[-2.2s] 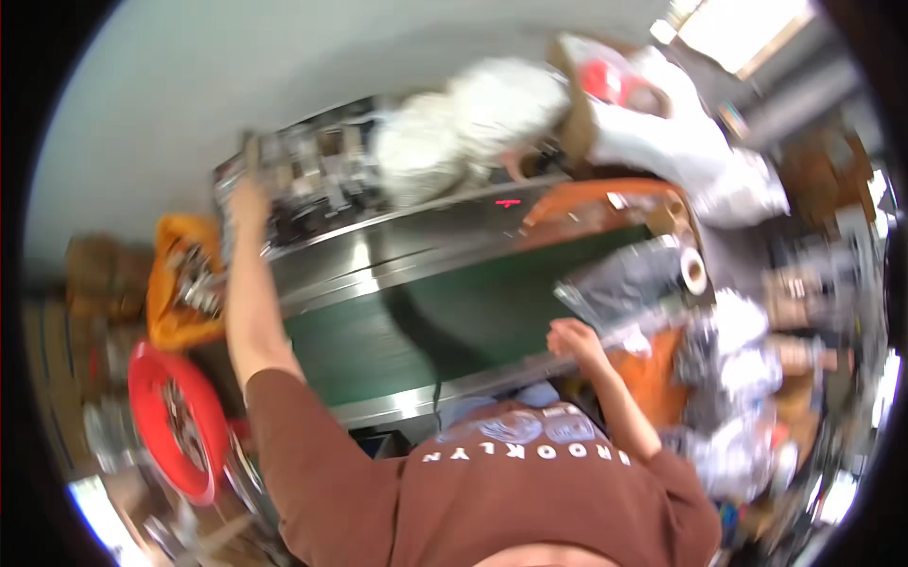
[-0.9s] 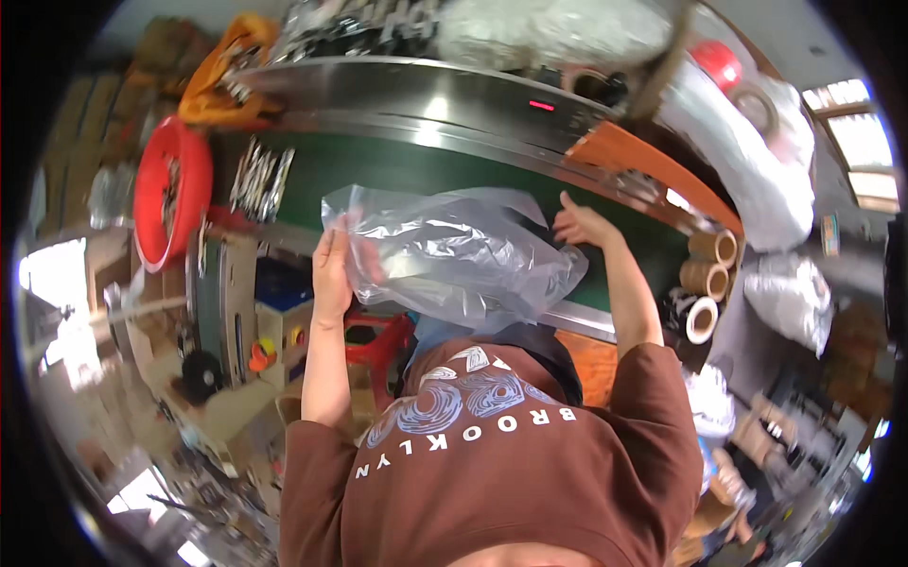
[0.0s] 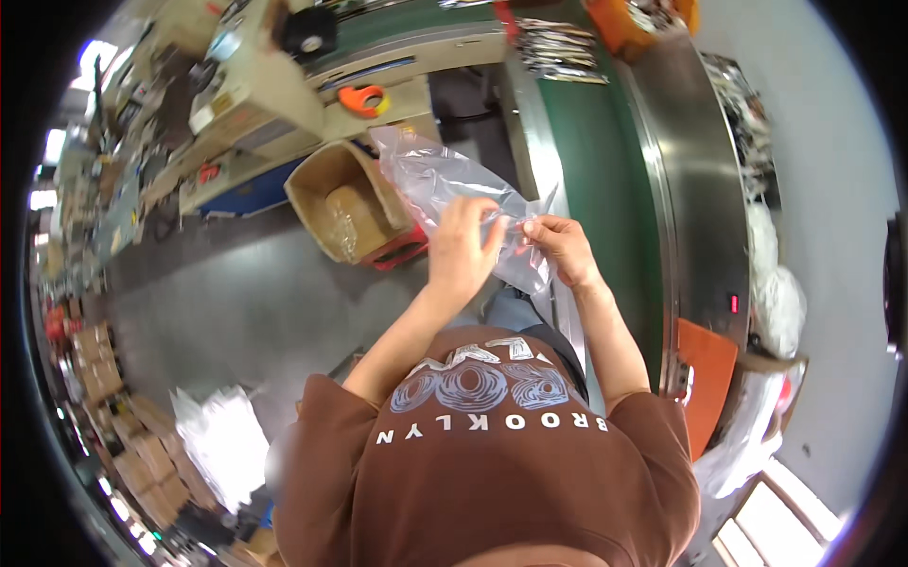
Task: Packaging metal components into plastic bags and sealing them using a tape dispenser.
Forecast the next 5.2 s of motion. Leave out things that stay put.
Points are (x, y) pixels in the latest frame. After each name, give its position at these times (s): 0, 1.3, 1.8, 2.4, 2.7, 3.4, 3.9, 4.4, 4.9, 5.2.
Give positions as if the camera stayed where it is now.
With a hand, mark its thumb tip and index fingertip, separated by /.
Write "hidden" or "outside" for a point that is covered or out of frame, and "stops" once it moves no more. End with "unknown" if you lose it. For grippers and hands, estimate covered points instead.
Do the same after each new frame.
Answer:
clear plastic bag: (461, 206) (400, 249) (383, 275) (385, 285) (313, 215) (325, 188) (333, 190) (341, 195) (349, 206) (344, 190)
left hand: (498, 223)/(487, 203) (375, 256)/(390, 247) (336, 299)/(339, 297) (370, 297)/(379, 298) (313, 236)/(327, 235) (310, 234)/(329, 235) (350, 244)/(352, 249) (362, 253)/(363, 259) (376, 264)/(370, 263) (327, 227)/(324, 220)
right hand: (529, 223)/(518, 228) (498, 205)/(498, 205) (467, 201)/(467, 200) (431, 224)/(435, 234) (388, 144)/(390, 158) (420, 161)/(418, 178) (412, 208)/(415, 215) (409, 211)/(415, 212) (407, 219)/(413, 216) (408, 229)/(408, 231)

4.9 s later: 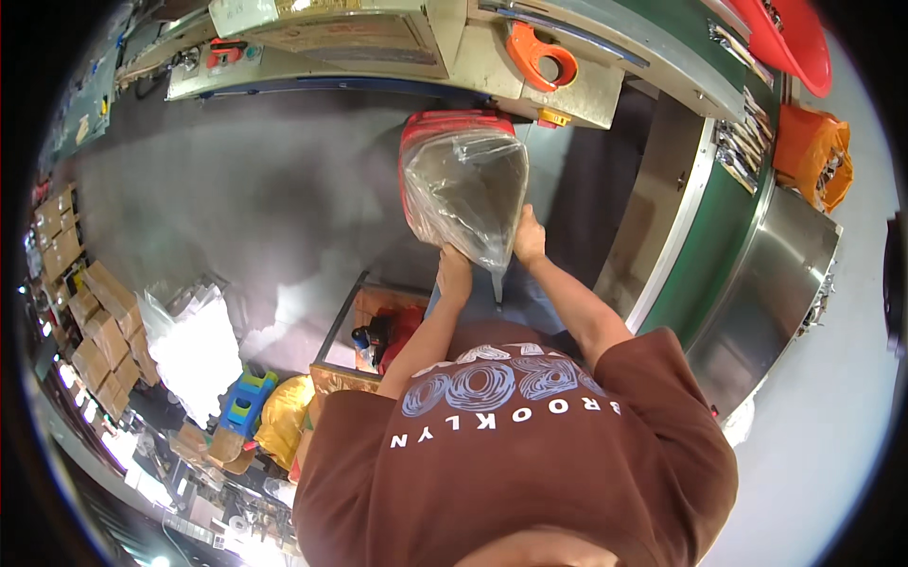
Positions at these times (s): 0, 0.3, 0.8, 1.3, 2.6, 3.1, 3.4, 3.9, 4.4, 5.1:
bundle of wrapped cutlery packets: hidden hidden (825, 356) (802, 309) (834, 357) (777, 385) (705, 304) (685, 307) (679, 313) (683, 340)
left hand: (457, 253)/(447, 243) (440, 234)/(437, 220) (804, 243)/(810, 222) (828, 295)/(826, 263) (840, 366)/(839, 355) (781, 394)/(784, 374) (707, 305)/(711, 279) (699, 302)/(715, 274) (685, 323)/(688, 285) (691, 348)/(693, 308)
right hand: (514, 217)/(520, 214) (510, 230)/(507, 227) (786, 343)/(786, 336) (783, 337)/(763, 344) (839, 370)/(834, 358) (773, 393)/(762, 392) (698, 323)/(688, 333) (667, 328)/(647, 342) (673, 329)/(658, 324) (684, 352)/(678, 339)

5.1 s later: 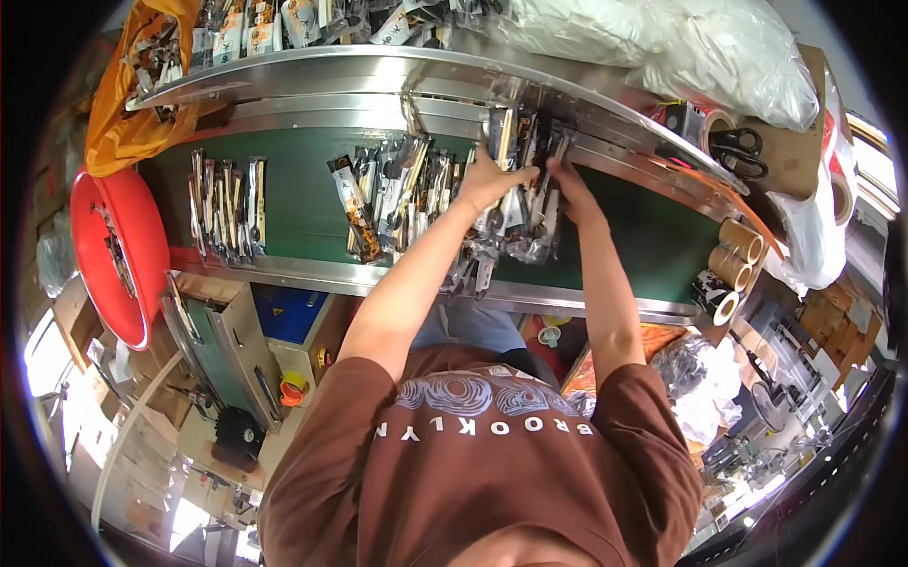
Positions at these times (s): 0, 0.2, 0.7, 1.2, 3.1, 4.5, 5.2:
bundle of wrapped cutlery packets: (518, 191) (541, 203) (481, 297) (291, 474) (361, 431) hidden hidden
smaller bundle of wrapped cutlery packets: (397, 196) (397, 196) (397, 196) (397, 196) (397, 196) (452, 160) (454, 196)
left hand: (533, 174)/(476, 147) (546, 181)/(517, 160) (492, 310)/(451, 269) (335, 472)/(316, 465) (423, 401)/(421, 388) (444, 151)/(415, 146) (455, 203)/(434, 185)
right hand: (556, 158)/(540, 155) (563, 165)/(547, 168) (500, 269)/(496, 259) (314, 463)/(297, 446) (377, 447)/(371, 442) (486, 133)/(501, 129) (474, 191)/(473, 187)

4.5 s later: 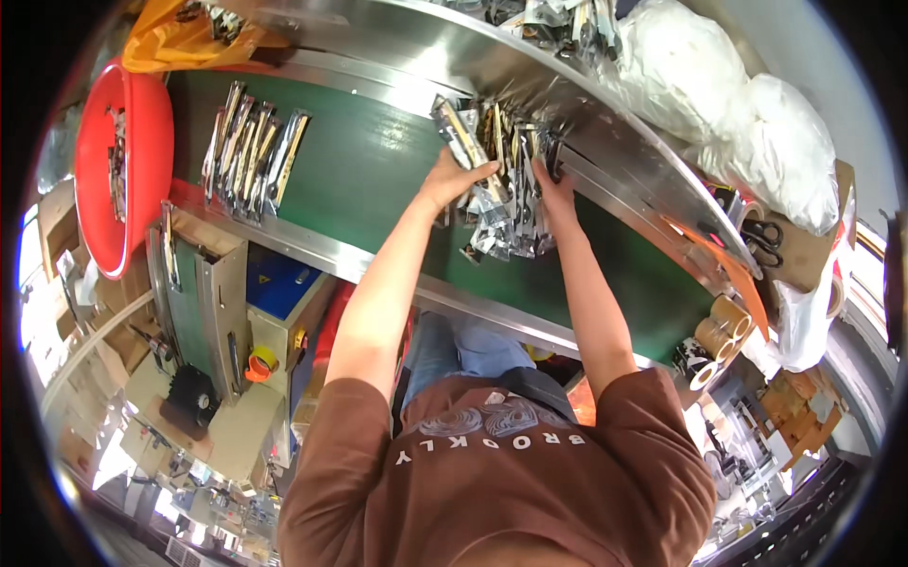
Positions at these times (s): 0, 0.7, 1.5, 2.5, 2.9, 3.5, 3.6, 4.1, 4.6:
smaller bundle of wrapped cutlery packets: (499, 177) (490, 215) (437, 251) (330, 410) (327, 416) (318, 437) (303, 451) (316, 418) hidden
left hand: (497, 167)/(460, 152) (489, 221)/(468, 197) (446, 255)/(428, 214) (341, 402)/(345, 402) (332, 407)/(334, 412) (356, 407)/(347, 412) (358, 410)/(345, 417) (343, 417)/(331, 423) (277, 395)/(266, 392)
right hand: (537, 161)/(547, 160) (508, 214)/(505, 210) (475, 203)/(461, 200) (345, 403)/(330, 379) (366, 408)/(354, 395) (309, 424)/(305, 415) (290, 433)/(289, 427) (314, 405)/(306, 387) (348, 302)/(346, 284)

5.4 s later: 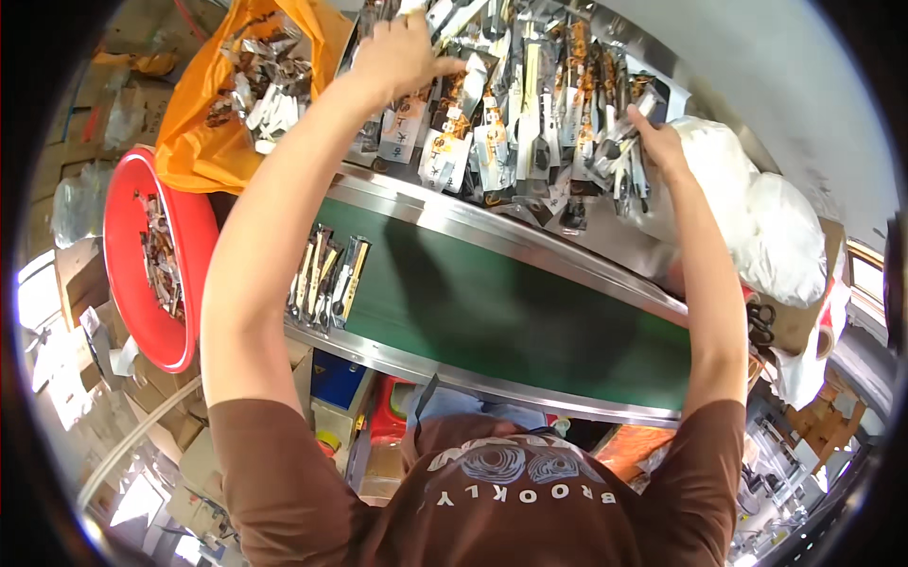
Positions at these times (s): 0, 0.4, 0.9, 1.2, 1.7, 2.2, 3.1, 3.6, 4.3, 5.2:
bundle of wrapped cutlery packets: (525, 113) (516, 131) (526, 134) (527, 136) (643, 106) (732, 389) (538, 319) (535, 309) (524, 357) (543, 294)
left hand: (442, 62)/(413, 29) (484, 58)/(404, 25) (494, 82)/(413, 39) (527, 101)/(479, 64) (652, 110)/(588, 47) (670, 487)/(720, 385) (538, 334)/(504, 297) (517, 293)/(475, 256) (531, 351)/(515, 324) (540, 272)/(519, 258)
right hand: (629, 111)/(640, 134) (611, 112)/(619, 124) (581, 99)/(594, 112) (563, 91)/(572, 104) (673, 117)/(653, 111) (640, 385)/(632, 362) (561, 320)/(581, 310) (595, 305)/(588, 291) (543, 356)/(541, 338) (565, 269)/(560, 262)

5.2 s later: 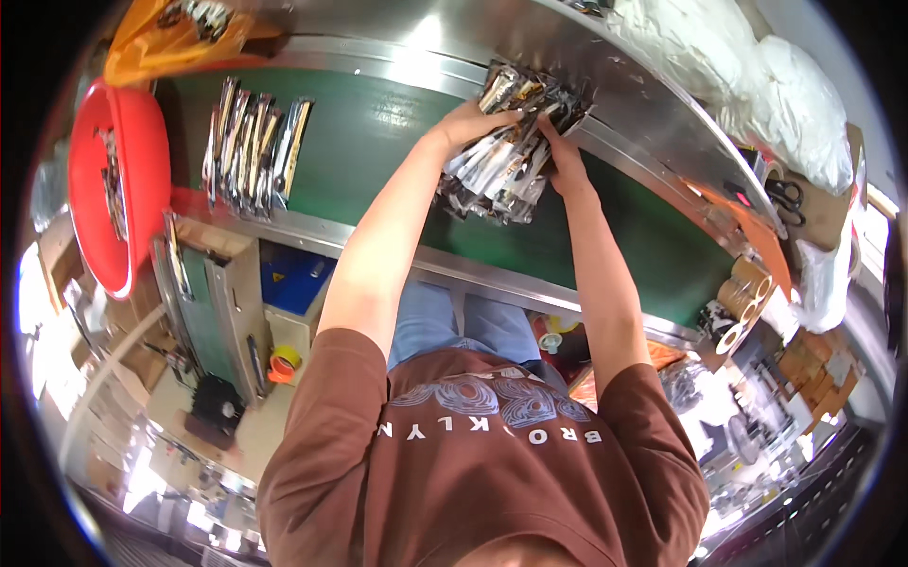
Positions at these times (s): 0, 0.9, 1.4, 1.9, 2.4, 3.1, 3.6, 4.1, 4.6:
clear plastic bag: hidden (367, 415) (367, 415) (367, 415) (367, 415) (366, 434) (359, 420) (367, 471) (347, 466)
bundle of wrapped cutlery packets: (511, 145) (335, 484) (374, 462) (379, 467) (386, 487) (374, 461) (368, 485) (368, 485) hidden
left hand: (504, 114)/(479, 110) (333, 433)/(330, 415) (373, 397)/(365, 386) (361, 398)/(359, 399) (374, 402)/(375, 390) (404, 430)/(403, 432) (396, 433)/(401, 428) (405, 470)/(409, 465) (324, 479)/(323, 478)
right hand: (537, 116)/(532, 116) (317, 420)/(315, 403) (386, 436)/(378, 416) (371, 426)/(377, 429) (361, 422)/(378, 439) (361, 393)/(382, 423) (316, 413)/(310, 401) (314, 465)/(316, 455) (239, 372)/(240, 367)

